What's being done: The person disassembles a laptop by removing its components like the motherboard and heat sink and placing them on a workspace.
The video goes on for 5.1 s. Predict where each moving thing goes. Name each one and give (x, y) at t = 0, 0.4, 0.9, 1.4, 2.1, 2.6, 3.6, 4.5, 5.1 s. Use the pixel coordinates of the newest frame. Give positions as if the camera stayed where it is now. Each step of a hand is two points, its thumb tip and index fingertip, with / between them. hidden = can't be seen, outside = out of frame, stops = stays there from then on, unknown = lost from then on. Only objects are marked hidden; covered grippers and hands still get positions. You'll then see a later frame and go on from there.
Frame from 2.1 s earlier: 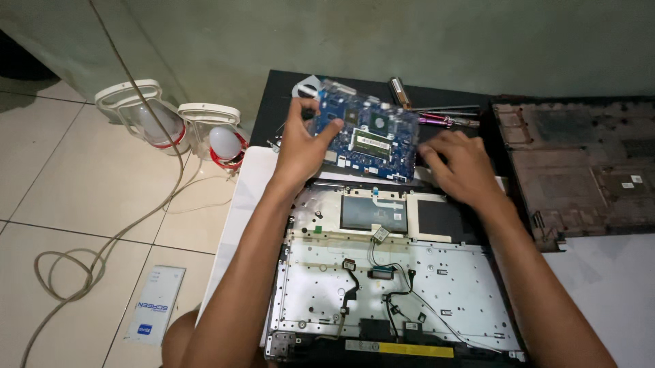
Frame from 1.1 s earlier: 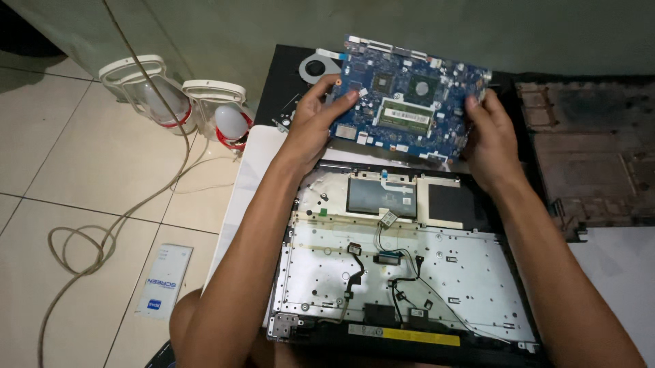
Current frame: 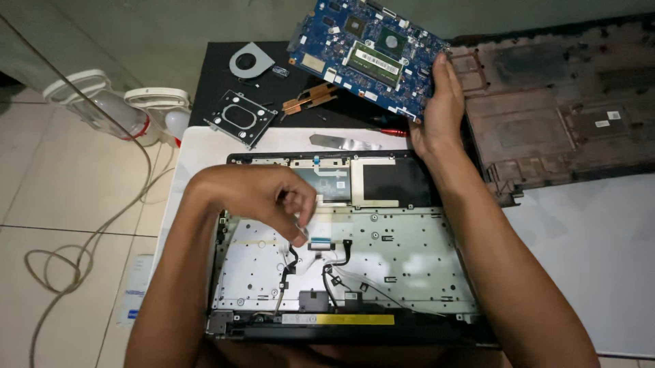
blue laptop motherboard: (370, 55) (372, 58) (373, 61) (384, 137) (451, 212) (442, 228) (436, 231) (449, 230) (422, 253)
small Wi-Fi card with antenna wires: (302, 229) (283, 245) stops
left hand: (302, 246)/(296, 231) (289, 148)/(292, 136) (291, 154)/(301, 156) (291, 132)/(293, 139) (346, 281)/(342, 244) (341, 309)/(336, 294) (308, 276)/(323, 264) (332, 352)/(333, 316) (327, 343)/(318, 310)
right hand: (440, 58)/(442, 55) (438, 57)/(425, 50) (434, 56)/(422, 51) (451, 116)/(443, 124) (533, 211)/(530, 203) (538, 225)/(521, 209) (522, 222)/(501, 208) (539, 232)/(518, 225) (504, 242)/(483, 226)

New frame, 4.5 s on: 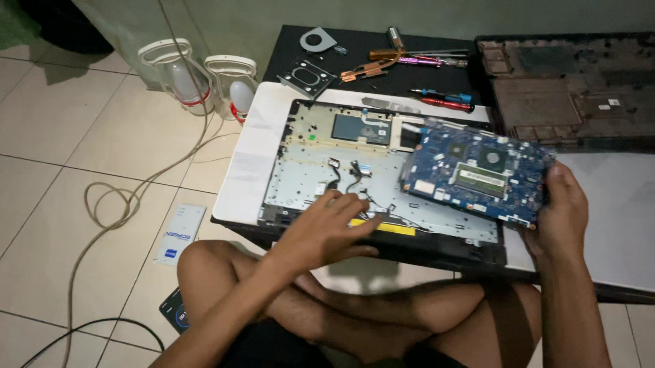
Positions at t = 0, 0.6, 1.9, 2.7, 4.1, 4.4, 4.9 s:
blue laptop motherboard: (477, 173) (454, 188) (481, 177) (531, 100) (509, 106) (507, 114) (403, 131)
left hand: (375, 252)/(382, 216) (379, 226)/(373, 203) (381, 237)/(380, 219) (414, 264)/(423, 231) (409, 258)/(415, 228) (411, 260)/(415, 235) (406, 159)/(406, 142)
right hand: (554, 167)/(537, 165) (525, 171)/(507, 165) (550, 173)/(536, 169) (611, 110)/(592, 100) (579, 116)/(563, 106) (575, 121)/(564, 119) (459, 172)/(458, 148)

